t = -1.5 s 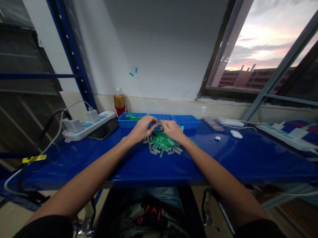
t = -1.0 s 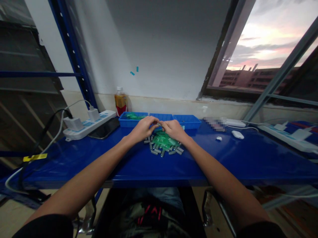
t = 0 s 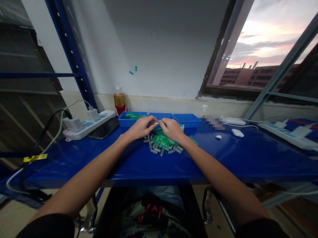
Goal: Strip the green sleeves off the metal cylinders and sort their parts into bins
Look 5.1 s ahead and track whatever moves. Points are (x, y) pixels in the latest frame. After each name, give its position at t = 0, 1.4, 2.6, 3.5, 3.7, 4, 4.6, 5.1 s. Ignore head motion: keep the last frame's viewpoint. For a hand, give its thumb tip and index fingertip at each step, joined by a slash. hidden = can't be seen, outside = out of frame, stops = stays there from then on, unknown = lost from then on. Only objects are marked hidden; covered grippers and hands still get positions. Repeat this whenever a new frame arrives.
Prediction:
small metal cylinder: hidden hidden hidden hidden (148, 136) (151, 132) (154, 123) (157, 125)
left hand: (157, 126)/(157, 123) (150, 125)/(150, 128) (156, 126)/(157, 122) (146, 139)/(147, 138) (147, 137)/(145, 137) (151, 133)/(148, 131) (155, 123)/(153, 125) (156, 124)/(153, 131)
right hand: (159, 122)/(161, 128) (161, 124)/(162, 121) (158, 123)/(160, 128) (177, 120)/(176, 119) (174, 120)/(175, 119) (177, 119)/(175, 117) (156, 128)/(157, 126) (157, 129)/(158, 129)

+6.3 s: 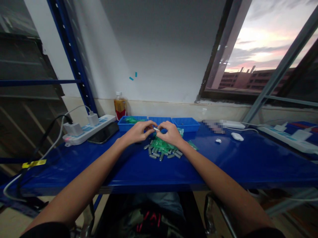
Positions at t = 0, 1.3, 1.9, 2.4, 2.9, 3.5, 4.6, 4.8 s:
left hand: (155, 131)/(157, 128) (154, 127)/(155, 128) (154, 127)/(155, 126) (155, 129)/(157, 124) (153, 125)/(150, 132) (153, 125)/(154, 128) (149, 135)/(151, 135) (150, 133)/(153, 133)
right hand: (158, 131)/(158, 132) (157, 129)/(157, 126) (157, 127)/(158, 127) (158, 126)/(158, 128) (155, 130)/(155, 128) (156, 129)/(156, 123) (173, 124)/(173, 123) (175, 121)/(174, 118)

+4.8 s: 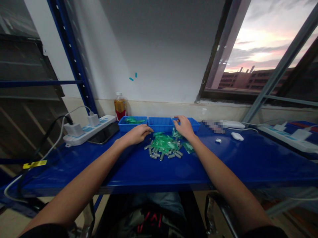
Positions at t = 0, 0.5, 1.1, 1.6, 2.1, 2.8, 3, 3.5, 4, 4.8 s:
small green plastic bag: hidden hidden hidden hidden (157, 137) (155, 127) (155, 127) (156, 126) (148, 124) (161, 120)
left hand: (150, 133)/(153, 133) (152, 128)/(155, 124) (154, 128)/(154, 129) (155, 134)/(155, 135) (156, 137)/(158, 135) (148, 128)/(150, 128) (149, 127)/(150, 127) (155, 133)/(154, 132) (147, 117)/(150, 128) (157, 128)/(158, 126)
right hand: (175, 121)/(174, 119) (154, 132)/(155, 131) (155, 132)/(155, 129) (169, 122)/(171, 123) (170, 124)/(172, 124) (160, 129)/(160, 127) (155, 133)/(156, 126) (156, 131)/(154, 126) (151, 137)/(146, 131) (164, 120)/(163, 126)

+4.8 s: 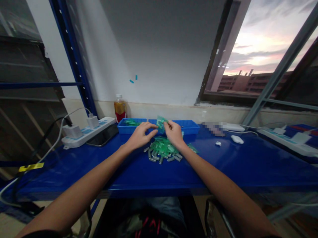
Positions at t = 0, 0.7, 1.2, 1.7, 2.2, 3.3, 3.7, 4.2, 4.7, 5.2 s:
small green plastic bag: (161, 123) (160, 126) (151, 128) (158, 127) (149, 127) (135, 121) (131, 122) stops
small green plastic bag: (182, 135) (182, 135) (182, 135) (182, 135) (182, 135) (177, 136) (173, 131) (153, 131) (155, 124) (156, 129)
left hand: (157, 131)/(158, 129) (155, 131)/(158, 128) (148, 121)/(151, 132) (156, 136)/(159, 128) (148, 123)/(148, 129) (131, 119)/(135, 114) (155, 130)/(157, 131) (150, 129)/(150, 131) (152, 124)/(151, 125) (154, 125)/(156, 134)
right hand: (164, 123)/(163, 128) (162, 120)/(157, 132) (158, 132)/(152, 129) (161, 124)/(161, 132) (157, 133)/(151, 128) (180, 134)/(181, 131) (175, 129)/(169, 124) (159, 135)/(153, 131) (164, 133)/(159, 130) (160, 132)/(154, 129)

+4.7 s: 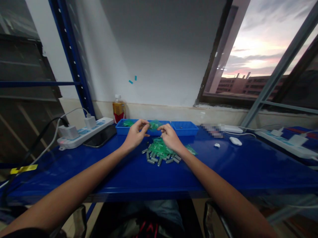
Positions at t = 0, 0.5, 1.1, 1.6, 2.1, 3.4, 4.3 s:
small green plastic bag: (154, 126) (155, 131) (158, 131) (152, 131) (159, 128) (151, 133) (156, 131)
left hand: (150, 126)/(149, 126) (152, 127)/(154, 136) (153, 134)/(157, 134) (149, 123)/(153, 135) (154, 134)/(159, 131) (151, 125)/(151, 132) (155, 132)/(153, 129)
right hand: (163, 134)/(157, 131) (159, 133)/(153, 130) (159, 125)/(155, 134) (158, 135)/(152, 131) (160, 125)/(158, 133) (158, 135)/(151, 130) (157, 133)/(157, 132)

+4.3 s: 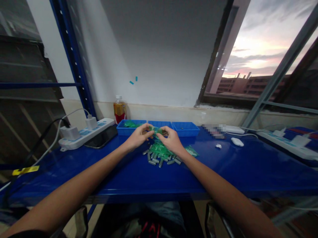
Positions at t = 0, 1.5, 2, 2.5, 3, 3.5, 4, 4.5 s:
small green plastic bag: (157, 131) (157, 131) (157, 131) (152, 133) (140, 128) (130, 123) stops
small green plastic bag: (191, 151) (191, 151) (191, 151) (191, 151) (191, 151) (191, 151) (185, 143) (155, 133)
right hand: (158, 133)/(158, 133) (157, 133)/(161, 132) (159, 133)/(164, 134) (160, 137)/(158, 137) (161, 133)/(162, 133) (190, 146)/(192, 145) (187, 136)/(186, 139) (159, 136)/(154, 136)

